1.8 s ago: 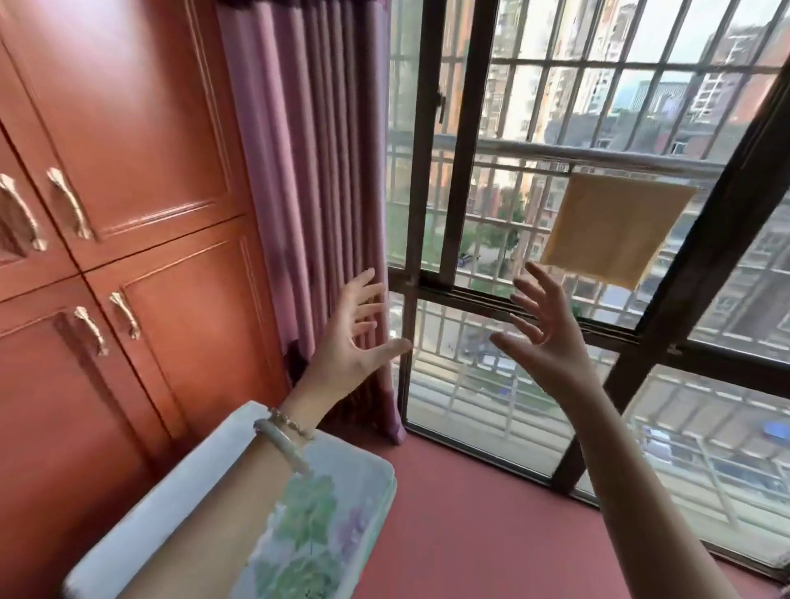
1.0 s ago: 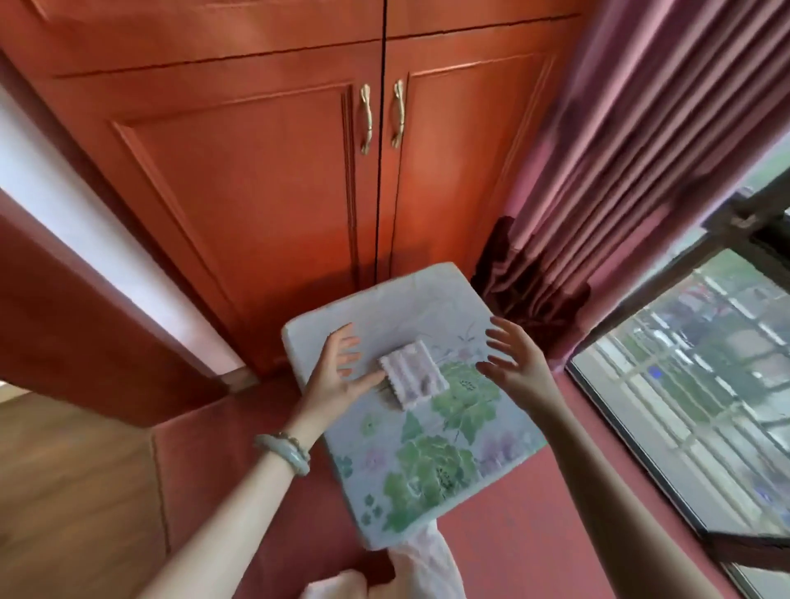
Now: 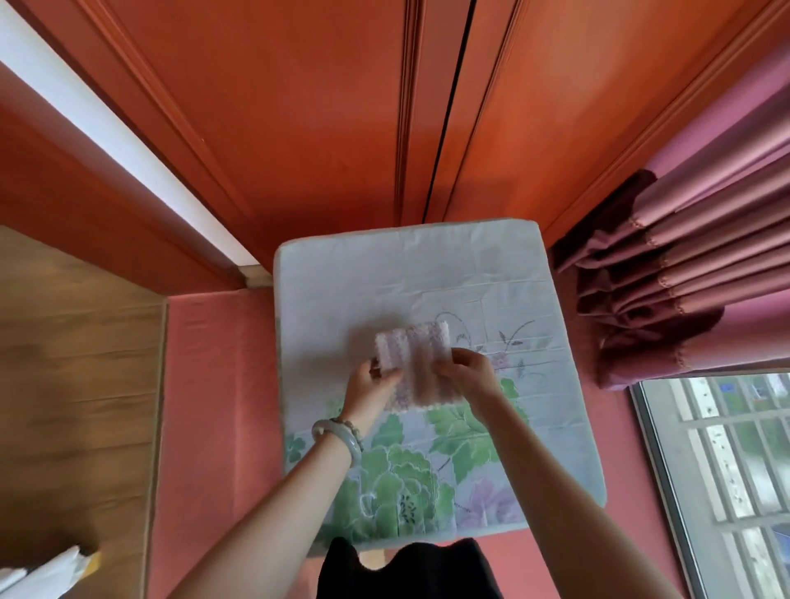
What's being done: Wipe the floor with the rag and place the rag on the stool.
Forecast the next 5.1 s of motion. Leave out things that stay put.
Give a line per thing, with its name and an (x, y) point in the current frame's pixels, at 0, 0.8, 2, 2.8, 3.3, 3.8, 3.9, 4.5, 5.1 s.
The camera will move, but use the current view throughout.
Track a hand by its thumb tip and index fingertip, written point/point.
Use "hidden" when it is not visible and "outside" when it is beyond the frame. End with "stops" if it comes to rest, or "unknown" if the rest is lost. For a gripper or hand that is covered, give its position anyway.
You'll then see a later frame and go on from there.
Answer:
pink and white striped rag: (416, 366) outside hidden outside outside outside outside (28, 402) (11, 345)
left hand: (404, 373)/(399, 376) outside unknown
right hand: (435, 369)/(435, 358) outside unknown

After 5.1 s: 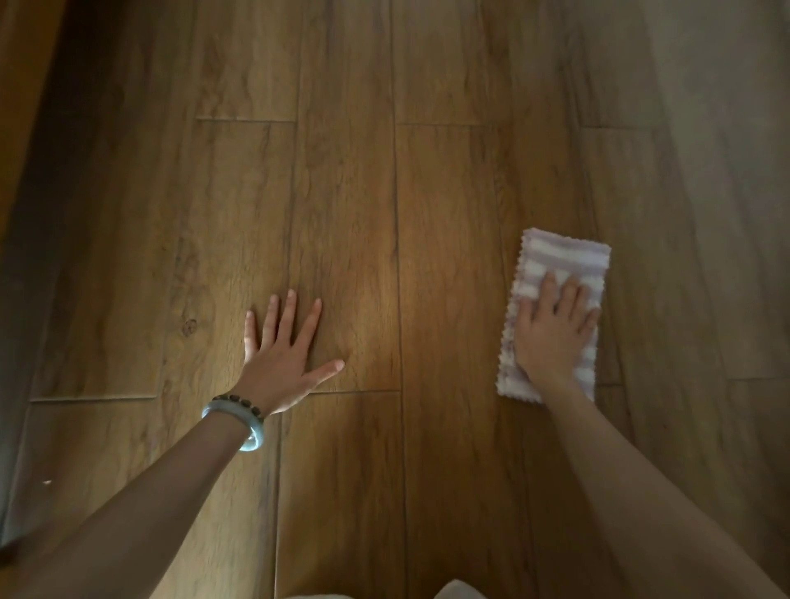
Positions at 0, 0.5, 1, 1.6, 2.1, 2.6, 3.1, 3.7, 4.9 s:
pink and white striped rag: (553, 317) (459, 294) (530, 264) (533, 203) (448, 173) (591, 193) (434, 186) (512, 195) (445, 53)
left hand: (341, 360)/(312, 298) (343, 361)/(313, 297) (353, 288)/(319, 238) (349, 207)/(315, 176) (344, 206)/(315, 179) (343, 206)/(315, 179) (341, 208)/(315, 183) (356, 199)/(326, 166) outside
right hand: (527, 299)/(553, 275) (428, 292)/(429, 261) (504, 246)/(527, 220) (501, 191)/(515, 161) (415, 158)/(432, 129) (566, 173)/(586, 155) (406, 185)/(405, 158) (482, 186)/(498, 155) (418, 33)/(440, 16)

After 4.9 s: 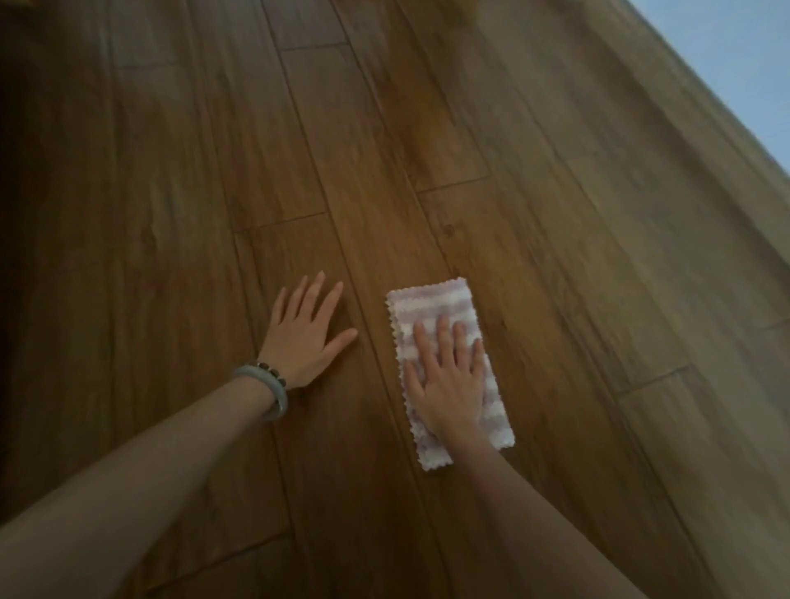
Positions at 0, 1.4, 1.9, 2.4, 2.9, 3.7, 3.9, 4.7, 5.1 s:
pink and white striped rag: (448, 372) (362, 273) (488, 179) (395, 183) (469, 152) (327, 142) (381, 96) (341, 58) (351, 45)
left hand: (358, 327)/(339, 280) (355, 329)/(319, 288) (355, 325)/(318, 274) (356, 313)/(314, 277) (360, 161)/(311, 155) (285, 92)/(263, 87) (284, 93)/(263, 84) (251, 45)/(233, 28) (257, 51)/(247, 38)
right hand: (410, 358)/(424, 318) (330, 279)/(326, 248) (460, 167)/(474, 148) (376, 194)/(352, 179) (445, 151)/(432, 140) (298, 141)/(295, 128) (355, 89)/(360, 74) (316, 54)/(324, 38) (325, 42)/(335, 23)

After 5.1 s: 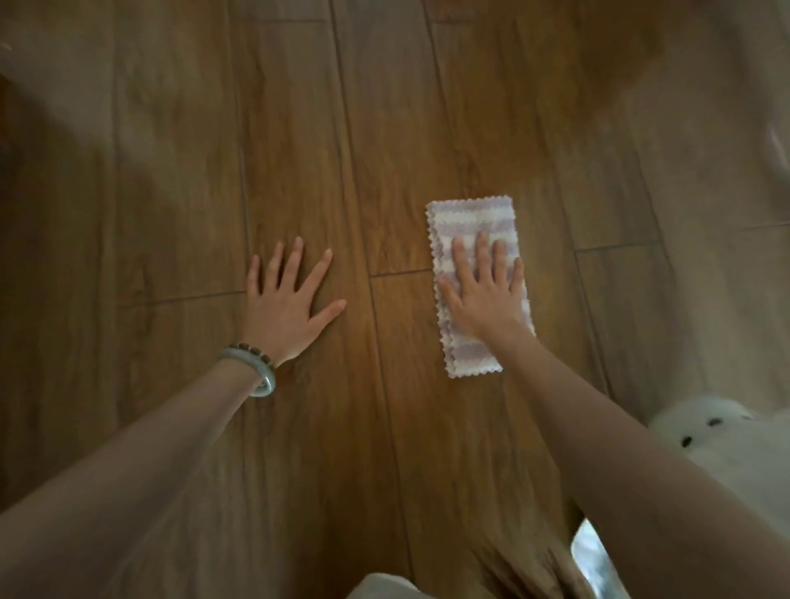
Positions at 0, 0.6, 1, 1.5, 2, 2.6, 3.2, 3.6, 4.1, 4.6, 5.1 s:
pink and white striped rag: (481, 285) (506, 177) (469, 154) (506, 81) (364, 104) (499, 53) (529, 19) (354, 0) outside outside outside
left hand: (342, 300)/(326, 248) (343, 270)/(323, 220) (371, 168)/(343, 126) (366, 151)/(330, 128) (372, 136)/(328, 120) (371, 143)/(333, 116) outside outside outside outside outside
right hand: (444, 275)/(462, 235) (476, 168)/(485, 138) (439, 145)/(449, 111) (477, 71)/(483, 44) (336, 109)/(320, 76) (469, 54)/(467, 21) (506, 0)/outside outside outside outside outside

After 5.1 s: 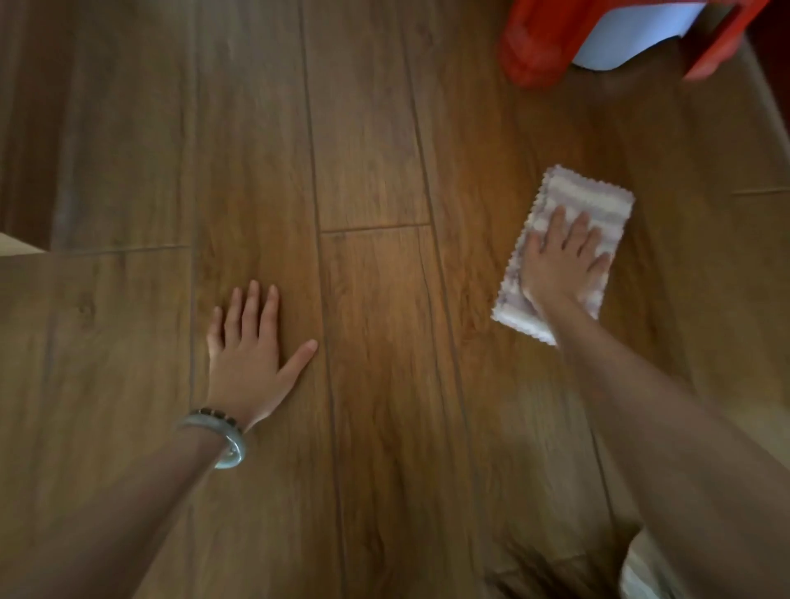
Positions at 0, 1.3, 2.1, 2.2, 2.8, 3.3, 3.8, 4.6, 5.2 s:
pink and white striped rag: (564, 257) (292, 423) (425, 424) (372, 433) (360, 435) (372, 483) (363, 435) hidden hidden
left hand: (313, 339)/(268, 287) (242, 375)/(202, 322) (308, 446)/(278, 381) (310, 458)/(284, 389) (339, 451)/(325, 406) (347, 460)/(336, 445) (344, 446)/(317, 383) unknown
right hand: (536, 232)/(566, 208) (247, 436)/(249, 383) (387, 406)/(413, 365) (327, 419)/(354, 372) (399, 442)/(405, 400) (409, 463)/(417, 451) (379, 442)/(376, 372) unknown

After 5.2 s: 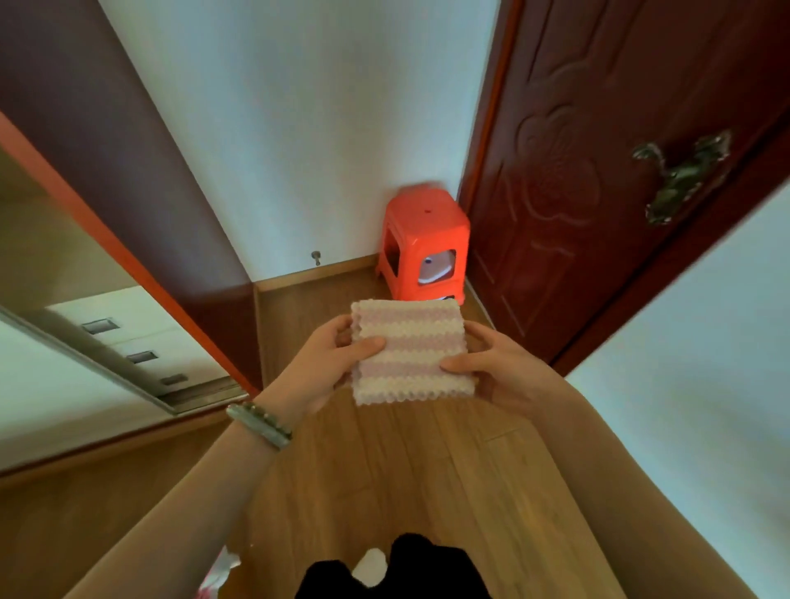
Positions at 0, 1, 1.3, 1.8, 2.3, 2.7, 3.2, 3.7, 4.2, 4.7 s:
pink and white striped rag: (411, 351) outside outside hidden hidden hidden hidden hidden hidden hidden
left hand: (384, 340)/(382, 321) outside outside unknown
right hand: (437, 373)/(433, 332) outside unknown

